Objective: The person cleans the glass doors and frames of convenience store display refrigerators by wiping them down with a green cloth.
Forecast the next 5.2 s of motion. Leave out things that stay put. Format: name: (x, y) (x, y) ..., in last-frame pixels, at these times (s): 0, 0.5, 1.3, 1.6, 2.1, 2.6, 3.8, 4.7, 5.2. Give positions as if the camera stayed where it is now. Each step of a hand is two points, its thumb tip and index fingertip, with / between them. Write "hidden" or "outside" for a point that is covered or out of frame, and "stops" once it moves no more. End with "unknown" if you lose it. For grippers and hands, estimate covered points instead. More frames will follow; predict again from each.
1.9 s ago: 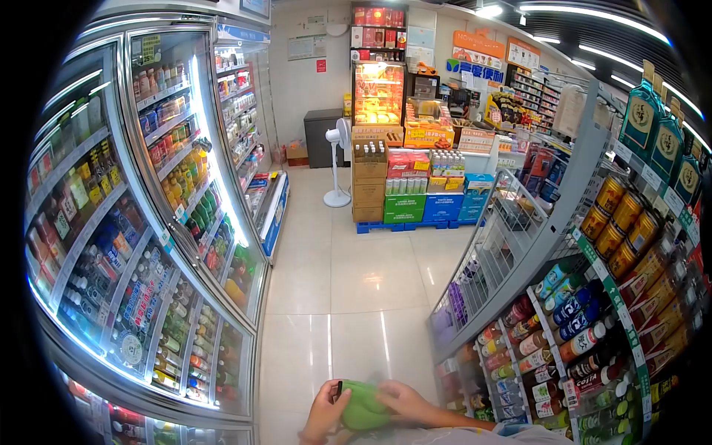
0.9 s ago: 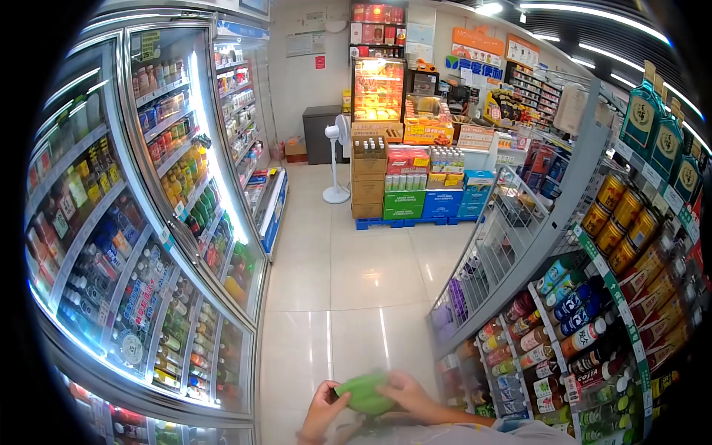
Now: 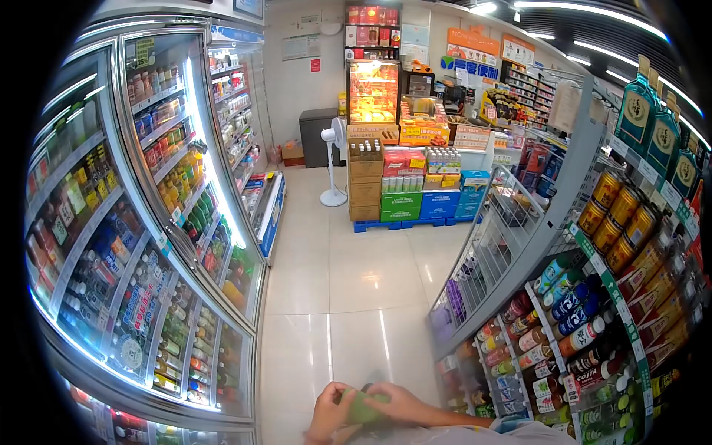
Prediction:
green cloth: (363, 407) (358, 405) (358, 404) (358, 402) (358, 401) (368, 390) (372, 388) stops
left hand: (353, 392)/(351, 391) (341, 387)/(338, 387) (342, 394)/(341, 390) (340, 391)/(339, 387) (337, 389)/(339, 385) (339, 385)/(341, 380) (344, 388)/(345, 379) (347, 385)/(351, 378) (347, 383)/(351, 376)
right hand: (367, 401)/(367, 393) (366, 409)/(365, 402) (370, 399)/(367, 397) (372, 391)/(367, 396) (377, 392)/(369, 394) (376, 394)/(368, 391) (385, 389)/(375, 384) (389, 386)/(379, 382) (389, 385)/(379, 379)

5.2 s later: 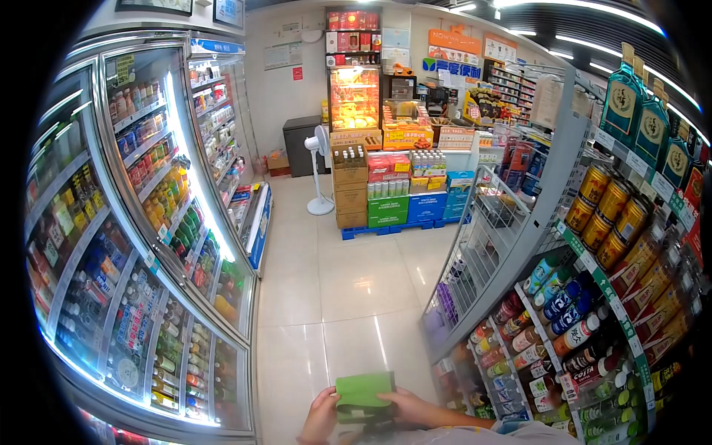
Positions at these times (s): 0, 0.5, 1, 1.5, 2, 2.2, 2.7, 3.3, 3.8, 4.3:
green cloth: (364, 395) (360, 401) (356, 391) (350, 403) (333, 397) (322, 396) (332, 389) (330, 365) (310, 330) (282, 287)
left hand: (336, 396)/(339, 388) (329, 391)/(340, 388) (342, 397)/(338, 381) (355, 394)/(355, 386) (327, 381)/(332, 376) (317, 379)/(320, 374) (330, 383)/(322, 369) (324, 359)/(326, 351) (306, 327)/(314, 324) (283, 295)/(277, 287)
right hand: (378, 395)/(368, 390) (385, 392)/(369, 389) (370, 390)/(371, 374) (357, 390)/(356, 378) (335, 388)/(337, 377) (321, 392)/(317, 375) (323, 376)/(326, 360) (331, 356)/(337, 355) (310, 320)/(315, 313) (289, 293)/(285, 278)

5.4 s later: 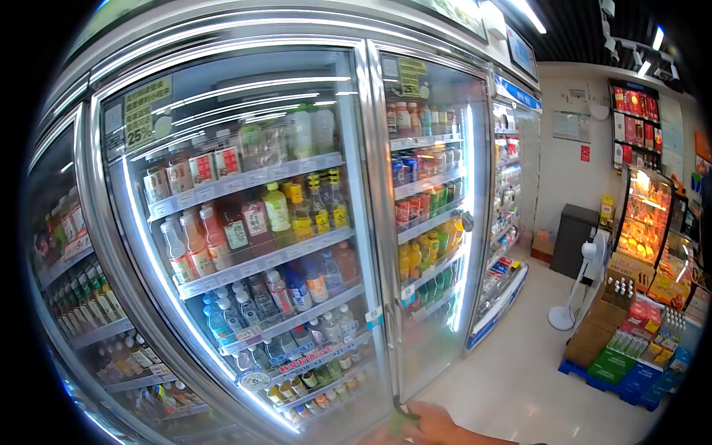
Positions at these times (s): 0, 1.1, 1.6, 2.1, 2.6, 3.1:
green cloth: (399, 421) (324, 240) (329, 69) (259, 123) (332, 52) (285, 51)
left hand: (402, 439)/(409, 427) (277, 354)/(254, 326) (290, 355)/(269, 332) (284, 345)/(260, 326) (282, 346)/(260, 328) (284, 351)/(268, 331)
right hand: (400, 426)/(408, 413) (326, 250)/(326, 237) (324, 66)/(336, 65) (263, 132)/(269, 123) (326, 52)/(340, 49) (275, 55)/(293, 51)

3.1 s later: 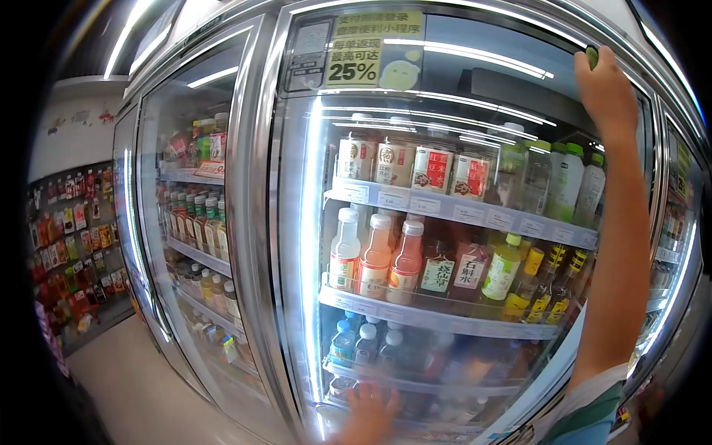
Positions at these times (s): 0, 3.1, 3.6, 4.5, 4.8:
green cloth: (592, 57) hidden (152, 89) (141, 98) (134, 97)

